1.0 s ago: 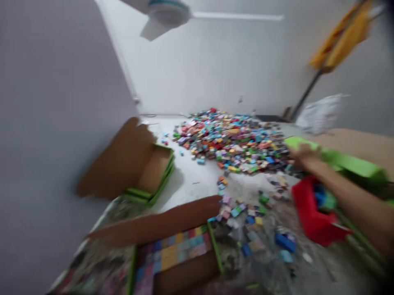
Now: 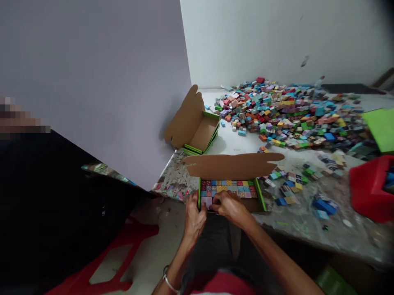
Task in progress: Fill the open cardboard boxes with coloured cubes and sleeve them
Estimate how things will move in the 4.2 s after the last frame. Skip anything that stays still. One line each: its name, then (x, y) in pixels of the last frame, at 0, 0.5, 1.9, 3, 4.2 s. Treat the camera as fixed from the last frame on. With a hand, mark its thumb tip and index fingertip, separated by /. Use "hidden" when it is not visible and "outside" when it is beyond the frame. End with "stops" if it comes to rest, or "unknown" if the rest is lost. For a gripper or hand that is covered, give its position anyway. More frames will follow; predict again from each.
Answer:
green cardboard box with rows of cubes: (230, 187) (227, 186) (225, 179) stops
block of lilac, blue and tan cubes: (286, 197) (286, 197) (294, 208) (289, 209) (224, 195)
left hand: (202, 205)/(202, 191) (204, 195)/(203, 191) (286, 214)/(289, 197) (293, 216)/(293, 204) (221, 202)/(226, 193)
right hand: (213, 206)/(214, 206) (272, 199)/(266, 195) (307, 219)/(300, 210) (324, 210)/(312, 199) (232, 202)/(226, 191)

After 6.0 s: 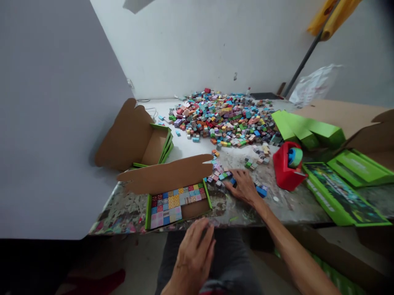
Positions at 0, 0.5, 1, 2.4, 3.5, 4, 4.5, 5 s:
block of green, black, yellow and blue cubes: (233, 180) (241, 199) (238, 201) (239, 206) (199, 204) (196, 209) stops
left hand: (208, 243)/(217, 228) (237, 212)/(233, 193) (240, 214)/(234, 188) (243, 223)/(233, 185) (193, 215)/(190, 205) (186, 219)/(187, 214) (196, 223)/(201, 207) (195, 217)/(201, 206)
right hand: (226, 184)/(228, 171) (250, 210)/(243, 186) (247, 209)/(240, 186) (247, 197)/(235, 188) (209, 210)/(200, 198) (207, 211)/(200, 208) (198, 218)/(196, 199) (258, 191)/(259, 181)

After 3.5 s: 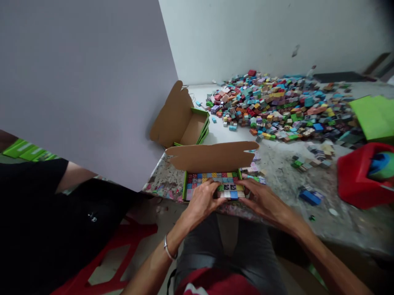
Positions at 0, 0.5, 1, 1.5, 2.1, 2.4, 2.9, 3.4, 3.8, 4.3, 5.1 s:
clump of blue cubes: (311, 197) (311, 197) (311, 197) (308, 195) (312, 206) (308, 208) (232, 187) (234, 188) (232, 188) (231, 190) (227, 191)
left hand: (226, 198)/(224, 188) (218, 200)/(220, 196) (226, 206)/(234, 194) stops
right hand: (243, 198)/(235, 184) (240, 199)/(233, 194) (230, 203)/(230, 185) (306, 194)/(310, 185) (310, 205)/(310, 197) (309, 216)/(310, 199) (230, 195)/(229, 181) (236, 195)/(235, 186) (234, 197)/(233, 187) (237, 191)/(236, 186) (241, 194)/(239, 194)

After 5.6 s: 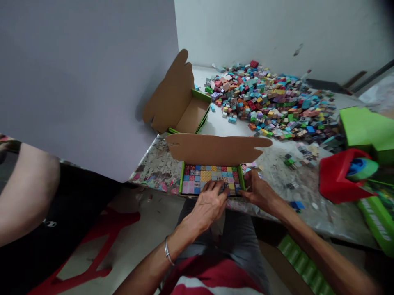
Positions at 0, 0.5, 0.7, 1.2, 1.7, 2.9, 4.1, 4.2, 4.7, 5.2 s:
green cardboard box with rows of cubes: (213, 171) (213, 172) (214, 171) (214, 173) (203, 172) (208, 166) stops
block of green, black, yellow and blue cubes: (226, 187) (225, 187) (226, 186) (217, 181) stops
strip of pink, green and blue cubes: (253, 173) (253, 173) (253, 173) (253, 173) (253, 173) (267, 185) (276, 196) (277, 195) (272, 197) (272, 194)
left hand: (226, 200)/(231, 191) (227, 202)/(230, 192) (227, 202)/(229, 198) (190, 177)/(182, 164) (173, 178)/(170, 164) (187, 174)/(175, 159) (262, 201)/(265, 191) (263, 201)/(266, 190) (262, 201)/(267, 191) (258, 200)/(261, 184)
right hand: (240, 190)/(245, 180) (235, 192)/(241, 183) (233, 191)/(241, 181) (239, 181)/(239, 170) (226, 183)/(229, 169) (263, 193)/(269, 174) (296, 208)/(299, 194) (299, 209)/(298, 197) (286, 209)/(283, 205) (302, 191)/(293, 180)

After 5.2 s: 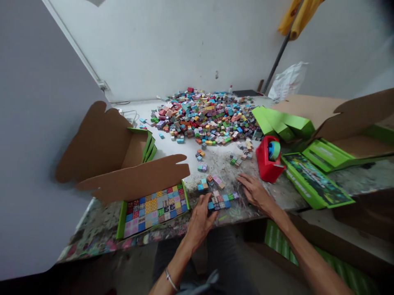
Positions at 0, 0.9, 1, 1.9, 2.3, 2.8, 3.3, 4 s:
strip of pink, green and blue cubes: (222, 200) (220, 200) (219, 202) (224, 200) (217, 203) (222, 201) (223, 204) (138, 207)
left hand: (215, 212)/(213, 194) (208, 210)/(209, 198) (207, 212)/(208, 198) (215, 210)/(214, 196) (217, 210)/(214, 194) (216, 211)/(215, 197) (214, 216)/(214, 203) (127, 217)/(123, 204)
right hand: (245, 186)/(236, 179) (230, 214)/(220, 203) (225, 216)/(216, 204) (239, 205)/(237, 194) (223, 196)/(208, 191) (226, 184)/(219, 176) (231, 207)/(224, 197) (155, 207)/(153, 202)

